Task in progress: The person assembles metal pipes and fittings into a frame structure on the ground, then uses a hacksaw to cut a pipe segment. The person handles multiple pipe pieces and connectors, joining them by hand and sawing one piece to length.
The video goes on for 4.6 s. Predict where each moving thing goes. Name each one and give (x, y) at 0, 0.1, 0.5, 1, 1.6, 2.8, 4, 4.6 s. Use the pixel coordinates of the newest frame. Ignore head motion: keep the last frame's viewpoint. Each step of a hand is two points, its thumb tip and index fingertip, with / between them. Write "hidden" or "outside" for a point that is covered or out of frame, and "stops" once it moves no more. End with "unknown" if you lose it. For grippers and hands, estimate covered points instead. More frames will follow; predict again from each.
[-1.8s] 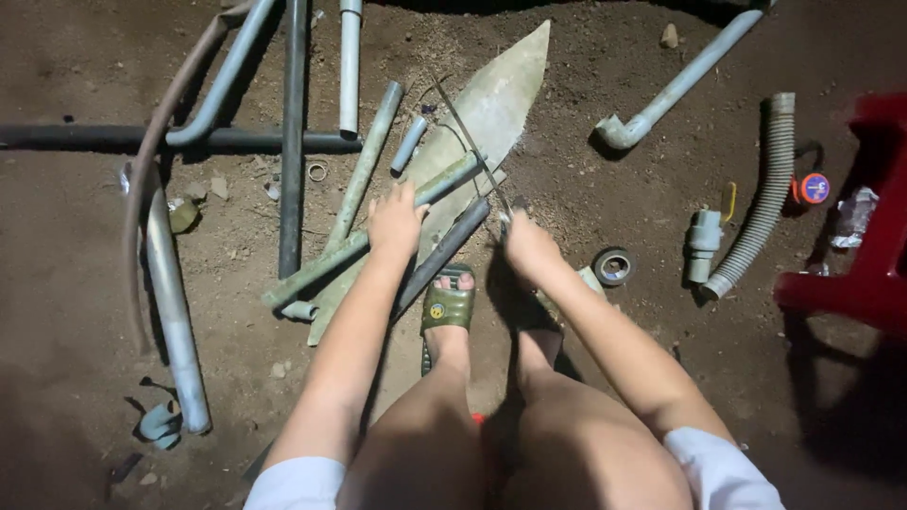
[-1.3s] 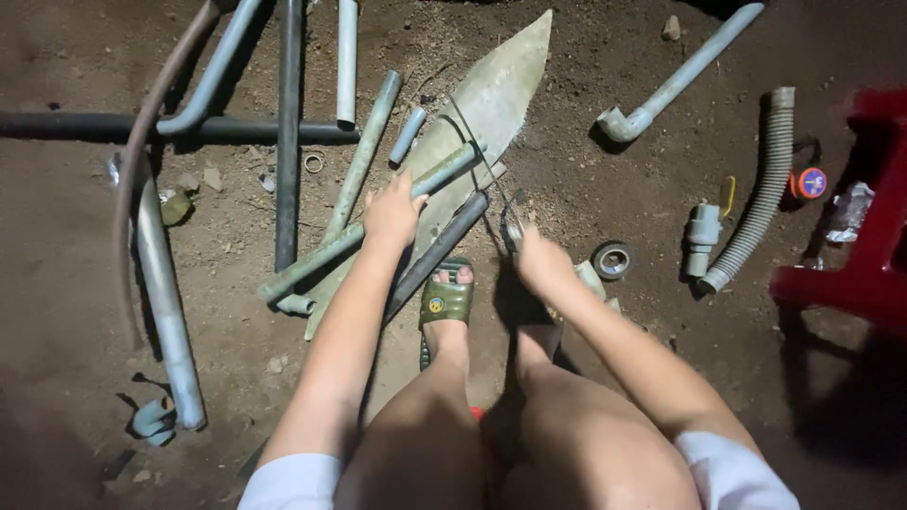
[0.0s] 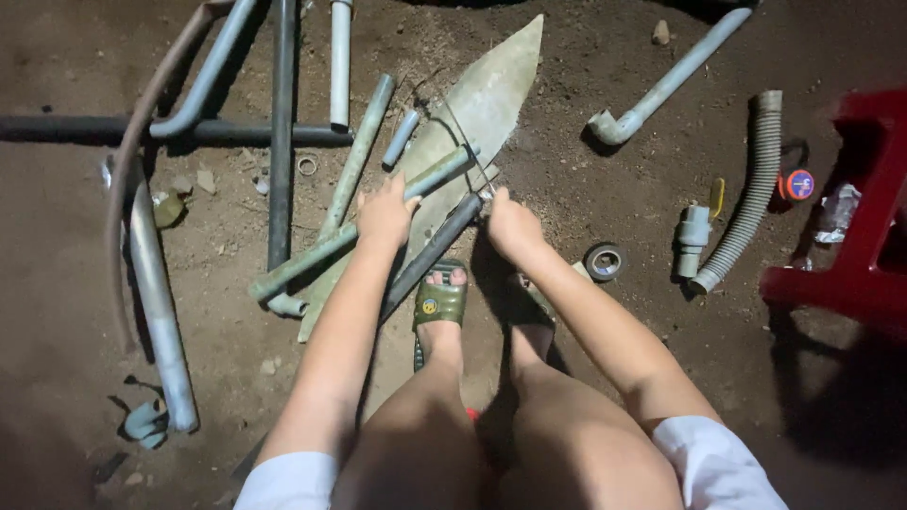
hacksaw: (465, 142) (478, 157) (452, 126) (453, 131) (467, 135) (502, 198) (470, 148) (462, 136)
right hand: (506, 211)/(505, 210) (522, 243)/(521, 241) (498, 206)/(500, 203) (495, 203)/(498, 201) (511, 217)/(509, 215) (539, 275)/(544, 274) (506, 218)/(509, 218) (506, 208)/(507, 209)

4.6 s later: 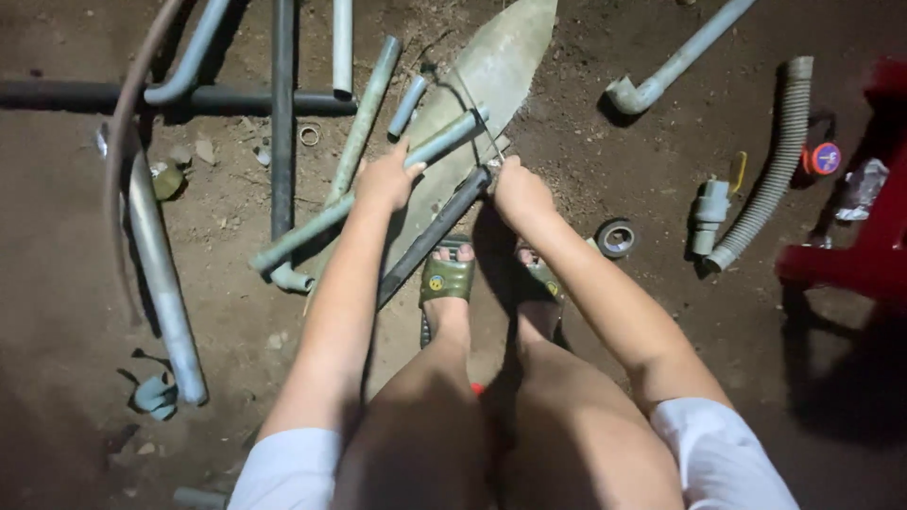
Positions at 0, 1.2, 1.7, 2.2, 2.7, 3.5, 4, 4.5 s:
hacksaw: (473, 105) (487, 121) (487, 122) (489, 124) (471, 85) (489, 140) (486, 132) (500, 147)
right hand: (517, 183)/(518, 184) (531, 200)/(525, 207) (534, 192)/(530, 196) (528, 192)/(525, 198) (508, 157)/(508, 179) (527, 189)/(529, 206) (521, 185)/(523, 201) (540, 206)/(545, 222)

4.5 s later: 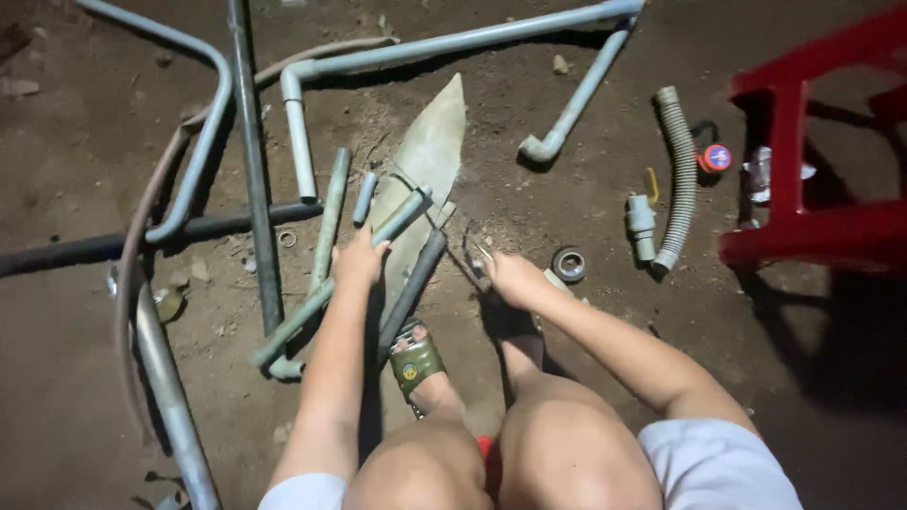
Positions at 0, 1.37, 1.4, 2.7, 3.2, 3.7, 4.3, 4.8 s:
greenish-gray straight pipe: (344, 276) (341, 279) (342, 279) (339, 276) (337, 277) (338, 275) (337, 301) (335, 281)
hacksaw: (441, 217) (408, 178) (413, 181) (440, 216) (420, 195) (399, 173) (400, 214) (410, 199)
left hand: (388, 242)/(368, 227) (386, 246)/(363, 228) (386, 246)/(363, 229) (383, 244)/(362, 226) (381, 243)/(361, 227) (379, 241)/(357, 227) (403, 247)/(382, 228) (401, 230)/(380, 209)
right hand: (486, 258)/(496, 272) (447, 228)/(455, 242) (451, 229)/(458, 244) (484, 270)/(492, 284) (465, 245)/(471, 259) (439, 219)/(447, 230) (451, 245)/(462, 257) (455, 243)/(464, 258)

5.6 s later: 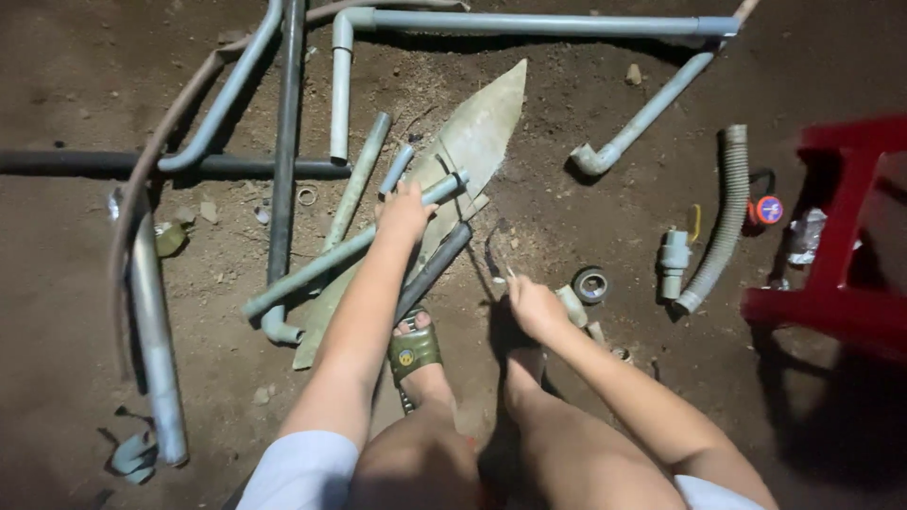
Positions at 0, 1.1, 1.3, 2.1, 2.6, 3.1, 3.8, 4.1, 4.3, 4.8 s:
greenish-gray straight pipe: (357, 244) (353, 246) (351, 245) (351, 251) (355, 249) (358, 246) (360, 244) (361, 246) (361, 258) (375, 265)
hacksaw: (478, 214) (473, 221) (446, 172) (464, 182) (438, 156) (441, 149) (453, 168) (470, 208) (479, 216) (498, 195)
left hand: (434, 206)/(416, 184) (430, 209)/(410, 190) (429, 209)/(409, 191) (429, 209)/(407, 193) (431, 210)/(408, 192) (433, 209)/(410, 189) (435, 209)/(413, 190) (436, 209)/(413, 188) (434, 219)/(415, 196) (428, 244)/(414, 226)
right hand: (510, 279)/(516, 294) (504, 282)/(509, 296) (481, 232)/(484, 245) (491, 233)/(492, 250) (473, 213)/(478, 228) (474, 210)/(476, 226) (479, 223)/(485, 238) (502, 269)/(508, 282) (518, 277)/(520, 294) (531, 266)/(527, 278)

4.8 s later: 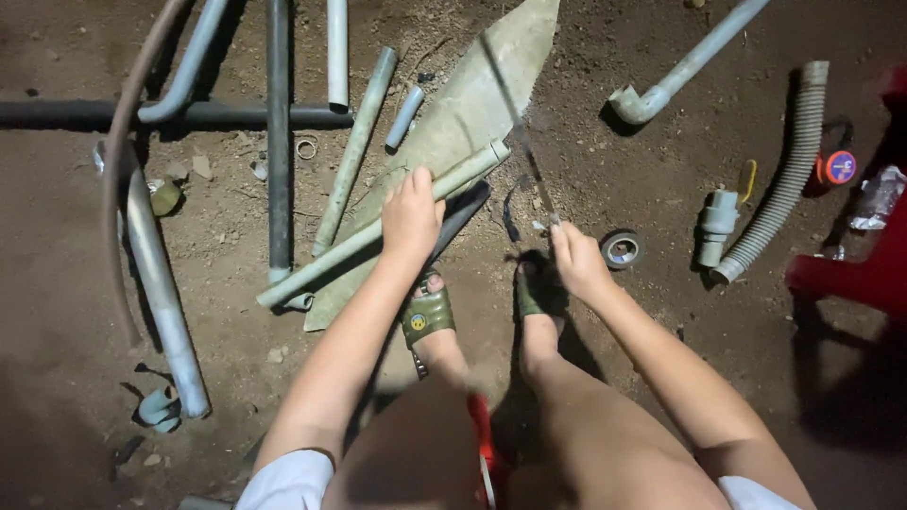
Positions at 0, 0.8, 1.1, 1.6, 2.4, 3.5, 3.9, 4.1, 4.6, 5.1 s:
hacksaw: (523, 147) (477, 158) (468, 152) (476, 145) (488, 167) (509, 167) stops
left hand: (442, 202)/(426, 182) (439, 221)/(437, 193) (440, 223)/(434, 192) (442, 218)/(434, 188) (464, 206)/(437, 173) (435, 196)/(429, 182) (444, 190)/(427, 180) (472, 193)/(431, 165) (467, 180)/(433, 159) (462, 186)/(433, 161)
right hand: (555, 229)/(550, 242) (534, 232)/(535, 226) (534, 235)/(539, 224) (536, 235)/(540, 226) (543, 243)/(544, 231) (554, 249)/(553, 236) stops

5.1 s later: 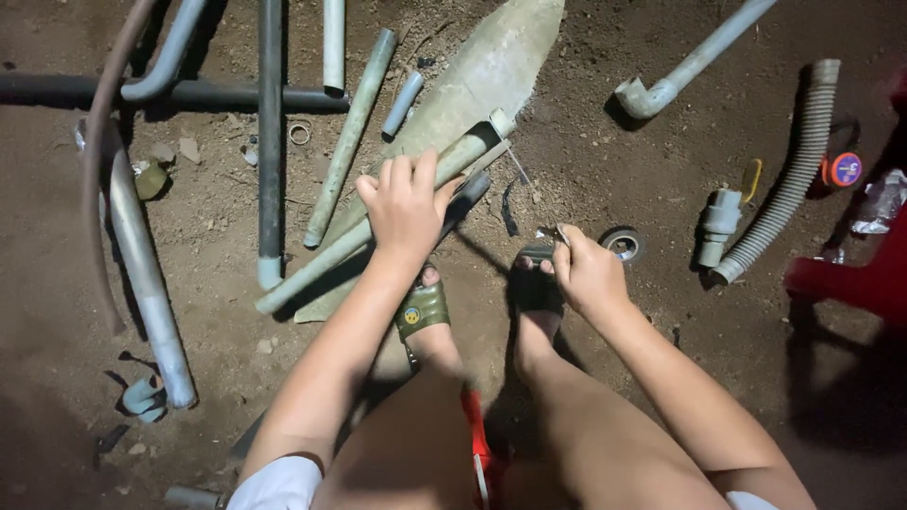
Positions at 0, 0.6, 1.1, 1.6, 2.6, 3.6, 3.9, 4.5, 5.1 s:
greenish-gray straight pipe: (385, 215) (384, 214) (391, 219) (391, 232) (349, 259) (354, 233) (357, 211) (343, 219) (347, 214)
hacksaw: (513, 156) (514, 156) (513, 157) (508, 161) (482, 148) (485, 149) (475, 138) (471, 163) (460, 141)
left hand: (462, 178)/(433, 152) (453, 181)/(433, 152) (472, 179)/(440, 150) (470, 192)/(436, 169) (451, 211)/(423, 193) (451, 188)/(416, 168) (444, 168)/(403, 153) (431, 174)/(417, 133) (432, 171)/(421, 129)
right hand: (557, 248)/(555, 232) (555, 249)/(556, 233) (555, 248)/(556, 234) (555, 249)/(555, 235) (546, 249)/(537, 242) (545, 242)/(538, 236) (531, 234)/(528, 238) (510, 229)/(521, 240) (493, 217)/(496, 228)

